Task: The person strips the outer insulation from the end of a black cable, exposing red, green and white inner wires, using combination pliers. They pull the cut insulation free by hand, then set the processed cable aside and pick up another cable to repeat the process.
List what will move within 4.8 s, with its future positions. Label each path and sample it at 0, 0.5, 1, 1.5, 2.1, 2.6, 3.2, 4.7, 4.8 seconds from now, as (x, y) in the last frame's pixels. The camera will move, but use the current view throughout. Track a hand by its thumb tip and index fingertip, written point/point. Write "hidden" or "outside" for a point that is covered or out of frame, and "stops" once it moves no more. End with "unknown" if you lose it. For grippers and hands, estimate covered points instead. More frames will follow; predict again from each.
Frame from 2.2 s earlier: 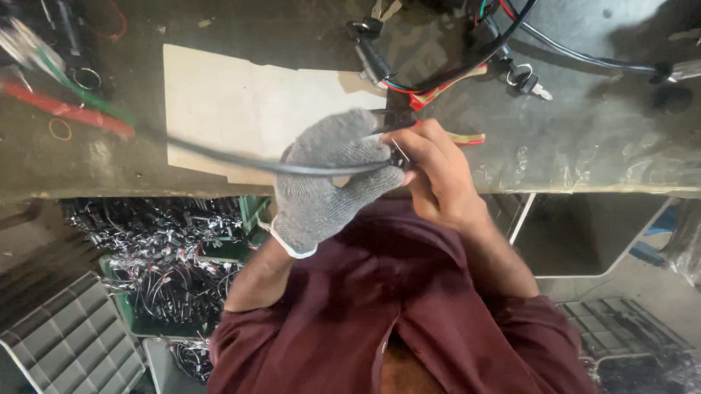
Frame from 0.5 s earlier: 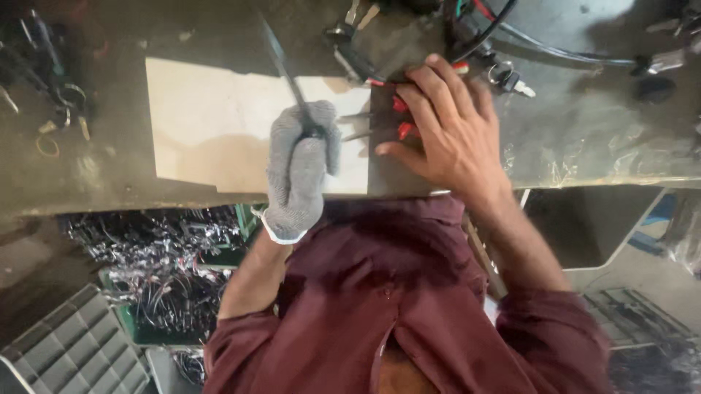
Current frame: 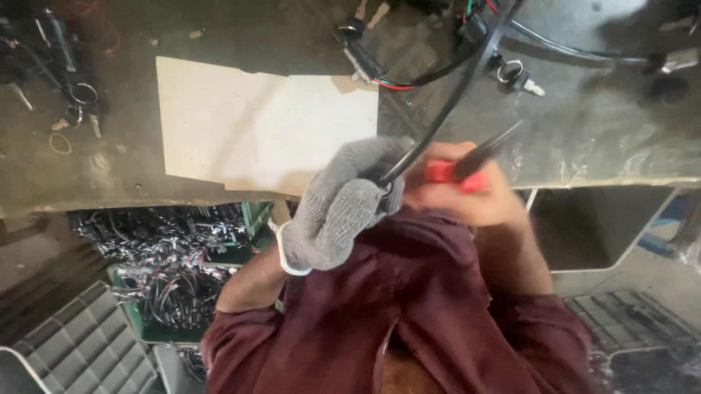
red and yellow handled pliers: (460, 170) (410, 156) (408, 164) (408, 171) (394, 147) (440, 131) (523, 101) stops
black cable with ignition switch: (449, 104) (440, 103) (422, 90) (437, 91) (286, 152) (89, 52) stops
black cable with ignition switch: (444, 71) (444, 71) (444, 71) (444, 71) (444, 71) (466, 61) (343, 304) (306, 179) (293, 183)
left hand: (368, 192)/(393, 148) (365, 195)/(358, 124) (387, 190)/(356, 130) (385, 184)/(361, 122) (310, 153)/(267, 93) (398, 84)/(388, 59) (371, 187)/(379, 158) (377, 172)/(366, 150) (381, 186)/(369, 160)
right hand: (411, 192)/(416, 154) (378, 152)/(410, 138) (402, 171)/(420, 150) (387, 179)/(409, 155) (391, 160)/(402, 123) (404, 152)/(445, 100) (336, 312)/(313, 271) (391, 163)/(394, 122) (389, 177)/(388, 132)

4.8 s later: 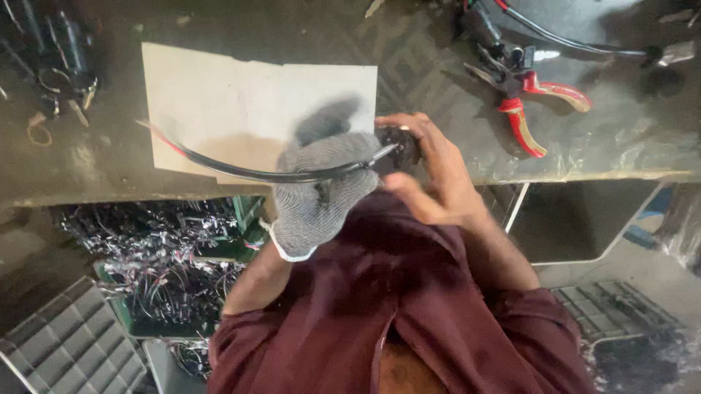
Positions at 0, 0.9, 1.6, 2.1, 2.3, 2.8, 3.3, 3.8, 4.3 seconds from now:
red and yellow handled pliers: (520, 96) (520, 96) (520, 96) (520, 96) (511, 103) (410, 145) (411, 160) (408, 164) (402, 162)
black cable with ignition switch: (290, 177) (293, 101) (317, 185) (309, 70) (377, 111) (469, 121) (448, 115) (413, 89) (412, 81)
left hand: (379, 179)/(367, 154) (379, 169)/(377, 136) (394, 227)/(402, 200) (318, 141)/(334, 113) (352, 159)/(361, 140) (351, 183)/(363, 127) (372, 215)/(363, 146) (379, 182)/(353, 150) (382, 195)/(352, 132)
right hand: (386, 171)/(385, 124) (397, 166)/(386, 138) (398, 215)/(357, 176) (398, 165)/(459, 110) (481, 116)/(534, 93) (397, 148)/(386, 112) (380, 163)/(403, 141) (399, 155)/(418, 147) (385, 157)/(406, 150)

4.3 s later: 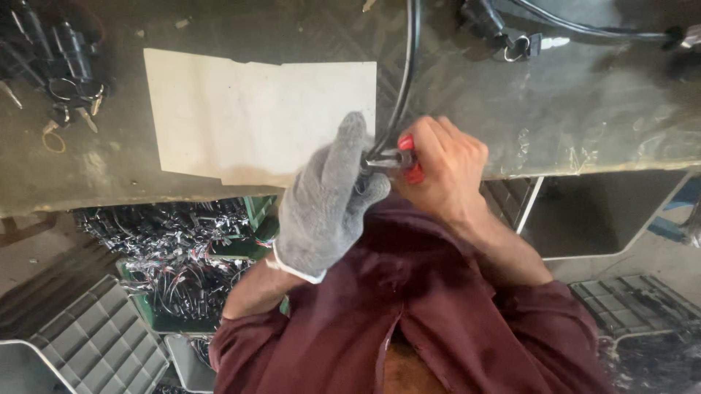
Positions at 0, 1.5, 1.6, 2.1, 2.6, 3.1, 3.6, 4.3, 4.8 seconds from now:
red and yellow handled pliers: (404, 159) (421, 106) stops
black cable with ignition switch: (407, 77) (78, 12) stops
black cable with ignition switch: (570, 25) (475, 164) (460, 158) (368, 181) (314, 172) (512, 244) (290, 109) (256, 162) (256, 132)
left hand: (386, 193)/(352, 130) (461, 196)/(448, 106) (474, 172)/(471, 108) (379, 134)/(393, 117) (356, 209)/(388, 156) (473, 258)/(487, 244) (358, 154)/(356, 118) (387, 174)/(342, 94) (386, 165)/(380, 143)
right hand: (389, 154)/(410, 146) (513, 155)/(518, 136) (463, 155)/(493, 125) (378, 221)/(374, 231) (375, 202)/(393, 154) outside/(636, 225) (387, 174)/(383, 132) (408, 159)/(402, 127) (395, 164)/(377, 149)

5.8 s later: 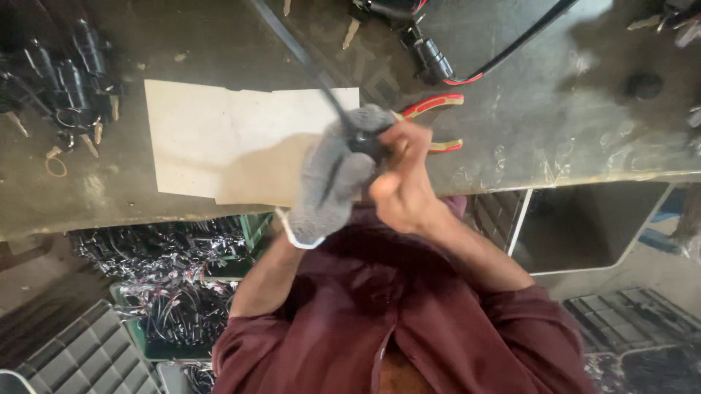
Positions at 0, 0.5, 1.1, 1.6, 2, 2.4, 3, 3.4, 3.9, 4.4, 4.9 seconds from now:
red and yellow handled pliers: (414, 118) (460, 117) (397, 156) (392, 169) (402, 177) (409, 172) (407, 181) (406, 180) (411, 183) (399, 134) (399, 134)
black cable with ignition switch: (312, 71) (404, 106) (427, 114) (425, 99) (425, 99) (430, 131) (439, 105) (437, 103) (472, 122) (85, 83) (91, 39)
black cable with ignition switch: (520, 42) (520, 42) (520, 42) (520, 42) (520, 42) (520, 42) (520, 42) (520, 42) (520, 42) (520, 42) (531, 77)
left hand: (363, 155)/(372, 118) (355, 179)/(354, 149) (375, 220)/(358, 154) (382, 196)/(346, 139) (382, 197)/(349, 147) (382, 187)/(380, 154) (387, 198)/(350, 149) (375, 190)/(351, 154) (391, 236)/(378, 168) (252, 119)/(219, 69) (470, 187)/(476, 151)
right hand: (373, 179)/(393, 126) (447, 144)/(445, 104) (368, 152)/(398, 136) (377, 168)/(387, 153) (402, 182)/(409, 159) (402, 166)/(411, 156) (398, 175)/(416, 161) (397, 173)/(413, 165) (389, 176)/(395, 157) (423, 141)/(428, 104) (533, 122)/(547, 104)

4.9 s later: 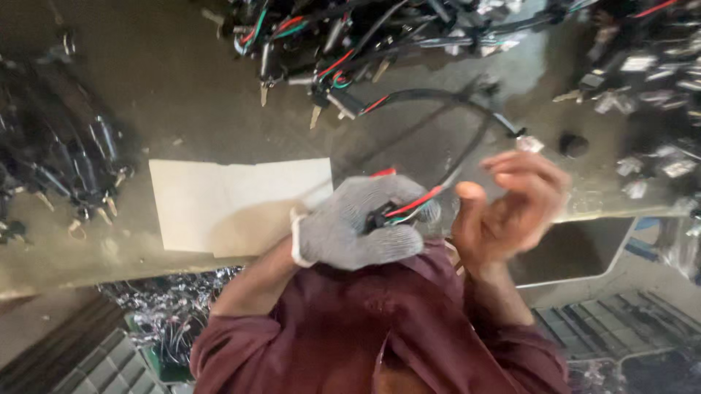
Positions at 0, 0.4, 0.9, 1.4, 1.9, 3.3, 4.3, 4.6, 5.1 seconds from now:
red and yellow handled pliers: (386, 174) (386, 174) (386, 174) (386, 174) (386, 174) (386, 174) (384, 184) (355, 212) (361, 209)
black cable with ignition switch: (444, 184) (353, 229) (269, 204) (401, 303) (314, 200) (222, 206) (307, 151) (388, 177) (364, 161)
left hand: (419, 251)/(425, 218) (383, 196)/(404, 172) (264, 247)/(289, 227) (389, 318)/(405, 302) (288, 216)/(292, 189) (345, 268)/(353, 230) (302, 216)/(313, 198) (311, 249)/(317, 210) (327, 248)/(304, 208)
right hand: (464, 199)/(480, 178) (359, 325)/(334, 294) (299, 240)/(314, 208) outside/(439, 393) (341, 216)/(328, 185) (351, 244)/(336, 236) (378, 201)/(397, 171) (354, 201)/(352, 188) (361, 201)/(354, 187)

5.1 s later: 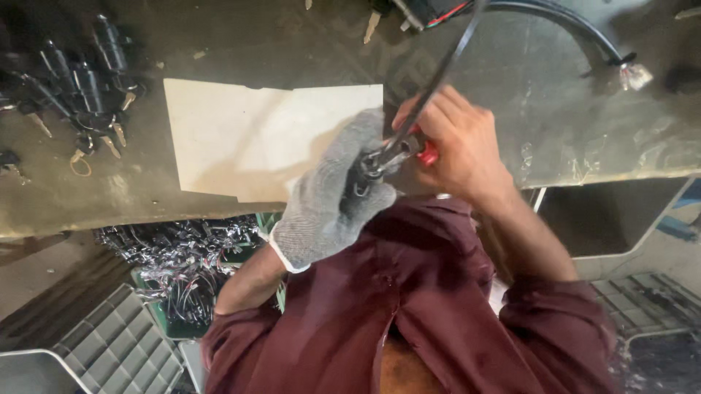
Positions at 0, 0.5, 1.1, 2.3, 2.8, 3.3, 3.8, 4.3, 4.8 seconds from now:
red and yellow handled pliers: (416, 148) (421, 166) (416, 166) (428, 126) stops
black cable with ignition switch: (438, 79) (465, 87) (470, 141) (137, 66) stops
black cable with ignition switch: (520, 3) (520, 3) (520, 3) (446, 107) (350, 181) (318, 181) (489, 211) (348, 84) (284, 137)
left hand: (373, 193)/(352, 142) (380, 178)/(369, 137) (399, 215)/(395, 141) (415, 163)/(421, 106) (385, 135)/(398, 114) (356, 224)/(376, 190) (468, 220)/(453, 168) (363, 157)/(390, 138) (385, 154)/(384, 141)
right hand: (409, 144)/(406, 125) (413, 162)/(425, 141) (370, 156)/(409, 143) (447, 134)/(439, 116) (358, 233)/(358, 209) (357, 200)/(362, 150) outside/(646, 295) (426, 126)/(403, 72) (395, 182)/(410, 128)

